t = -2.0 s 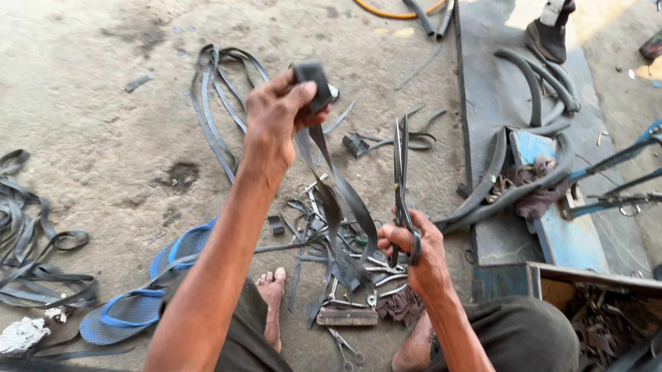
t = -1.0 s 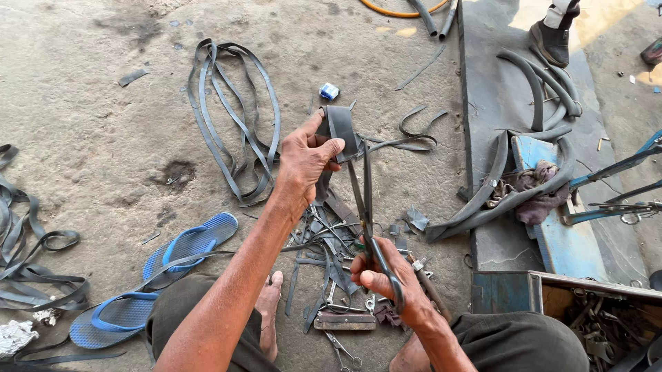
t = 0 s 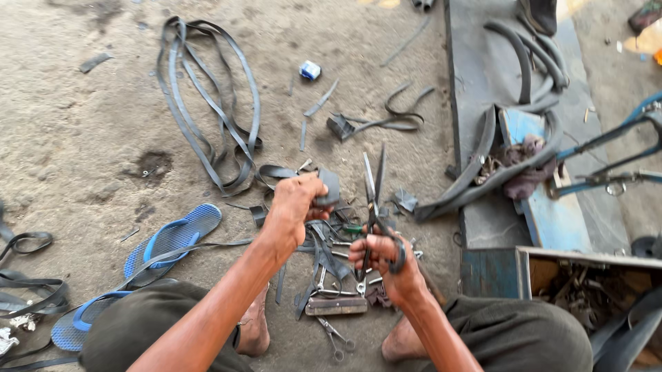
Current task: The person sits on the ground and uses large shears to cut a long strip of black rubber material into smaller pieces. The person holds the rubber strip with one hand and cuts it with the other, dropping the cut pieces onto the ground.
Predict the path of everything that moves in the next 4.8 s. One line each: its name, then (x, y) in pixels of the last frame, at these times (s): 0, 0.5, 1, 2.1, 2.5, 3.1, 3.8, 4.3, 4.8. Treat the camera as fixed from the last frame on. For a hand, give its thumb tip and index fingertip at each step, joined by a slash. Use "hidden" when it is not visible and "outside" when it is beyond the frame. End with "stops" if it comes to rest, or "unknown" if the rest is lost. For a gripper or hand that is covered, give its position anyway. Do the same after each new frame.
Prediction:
large metal shears: (372, 212) (391, 218) (400, 212) (341, 225) (341, 224) (347, 225) stops
long wide black rubber strip: (326, 191) (355, 242) (361, 235) (322, 148) (323, 150) (323, 149) (327, 148) (325, 146) (331, 150)
left hand: (324, 188)/(330, 188) (360, 301)/(364, 288) (366, 284)/(363, 243) (329, 178)/(309, 136) (329, 181)/(314, 135) (327, 178)/(310, 136) (328, 184)/(313, 137) (329, 181)/(313, 134) (334, 186)/(320, 137)
right hand: (375, 237)/(366, 229) (377, 232)/(373, 239) (388, 226)/(386, 225) (339, 273)/(338, 236) (342, 273)/(337, 240) (343, 275)/(347, 239) (339, 272)/(344, 240) (340, 273)/(346, 242) (337, 267)/(346, 237)

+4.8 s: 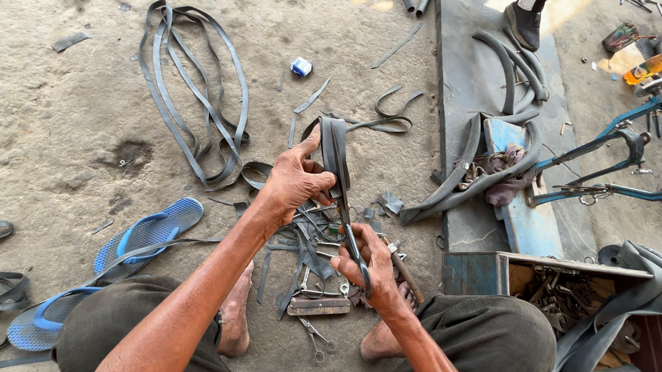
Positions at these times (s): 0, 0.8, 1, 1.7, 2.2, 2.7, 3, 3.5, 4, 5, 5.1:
long wide black rubber strip: (332, 143) (324, 147) (323, 148) (328, 154) (323, 156) (302, 131) (304, 122) (307, 123) (315, 130) (326, 167) (324, 132)
left hand: (334, 179)/(321, 129) (326, 176)/(312, 131) (327, 177)/(310, 133) (320, 160)/(317, 157) (317, 161)/(316, 160) (297, 113)/(288, 93) (296, 118)/(281, 85) (301, 124)/(288, 92) (308, 137)/(300, 106) (324, 140)/(328, 155) (325, 144)/(327, 130)
right hand: (334, 261)/(341, 231) (332, 261)/(337, 236) (333, 260)/(336, 238) (331, 260)/(340, 234) (326, 262)/(341, 231) (334, 280)/(334, 242) (346, 275)/(341, 242) (349, 271)/(339, 240) (347, 266)/(339, 239) (343, 274)/(342, 243) (350, 272)/(344, 242)

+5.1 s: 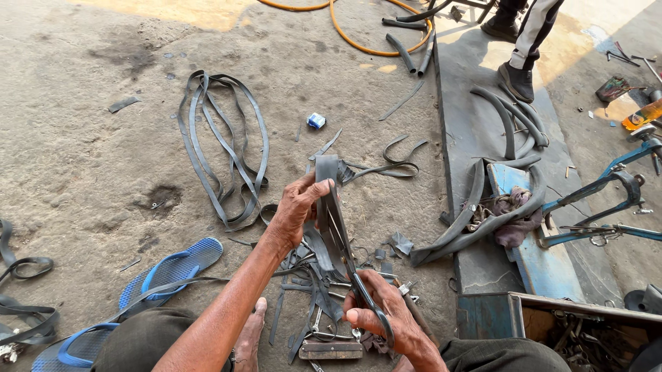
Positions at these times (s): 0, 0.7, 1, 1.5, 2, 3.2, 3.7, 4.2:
long wide black rubber strip: (327, 176) (322, 170) (330, 175) (339, 183) (338, 183) (325, 179) (335, 192) (334, 194)
left hand: (327, 187)/(330, 174) (323, 185)/(307, 153) (329, 201)/(318, 162) (341, 218)/(331, 170) (340, 220)/(327, 171) (328, 197)/(327, 175) (340, 221)/(340, 193) (335, 223)/(337, 188)
right hand: (353, 308)/(348, 280) (349, 304)/(349, 276) (345, 305)/(348, 272) (343, 301)/(347, 265) (339, 302)/(348, 267) (342, 310)/(351, 278) (340, 306)/(348, 273) (338, 308)/(348, 280)

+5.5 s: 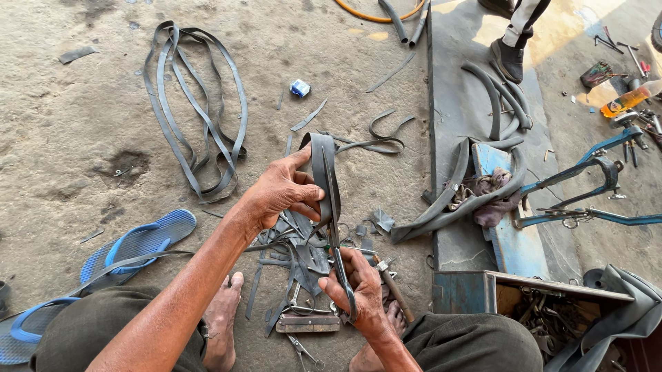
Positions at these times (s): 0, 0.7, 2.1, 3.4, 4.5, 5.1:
long wide black rubber strip: (323, 163) (318, 166) (318, 167) (319, 171) (321, 171) (307, 171)
left hand: (322, 193)/(312, 150) (318, 188)/(315, 150) (320, 194)/(322, 162) (322, 196)/(324, 161) (321, 197)/(315, 153) (307, 179)/(312, 169)

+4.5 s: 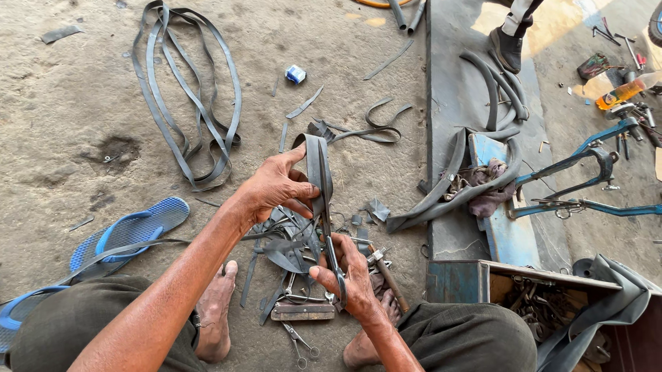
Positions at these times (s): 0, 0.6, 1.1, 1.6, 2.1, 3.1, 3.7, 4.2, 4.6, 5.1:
long wide black rubber strip: (318, 163) (304, 163) (306, 159) (310, 159) (298, 151) (302, 164) (309, 166) (300, 166) (307, 166) (307, 166)
left hand: (317, 189)/(312, 145) (304, 171)/(308, 161) (306, 180)/(311, 149) (311, 184)/(312, 148) (300, 168)/(304, 145) (301, 171)/(306, 156) (310, 190)/(314, 160) (300, 174)/(304, 160) (310, 190)/(313, 165) (311, 191)/(314, 166)

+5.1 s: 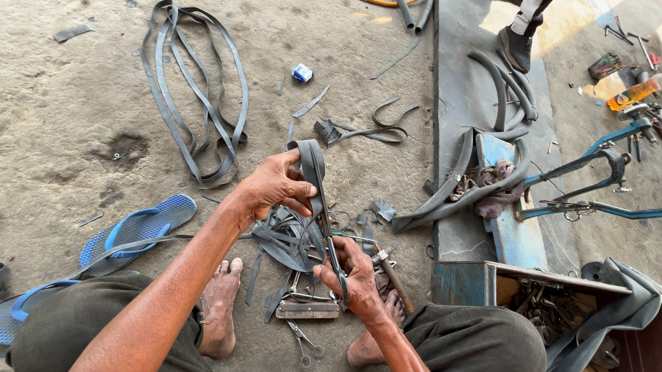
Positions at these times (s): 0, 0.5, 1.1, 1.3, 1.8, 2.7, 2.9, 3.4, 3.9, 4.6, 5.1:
long wide black rubber strip: (311, 165) (305, 159) (313, 165) (308, 166) (313, 164) (302, 157) (316, 163) (319, 163) (304, 159) (312, 162) (298, 160)
left hand: (315, 191)/(318, 165) (306, 179)/(309, 149) (316, 191)/(319, 160) (310, 180)/(313, 163) (312, 186)/(302, 148) (300, 171)/(303, 140) (312, 186)/(304, 145) (318, 188)/(305, 146) (301, 169)/(308, 147) (313, 187)/(312, 148) (300, 166)/(303, 156)

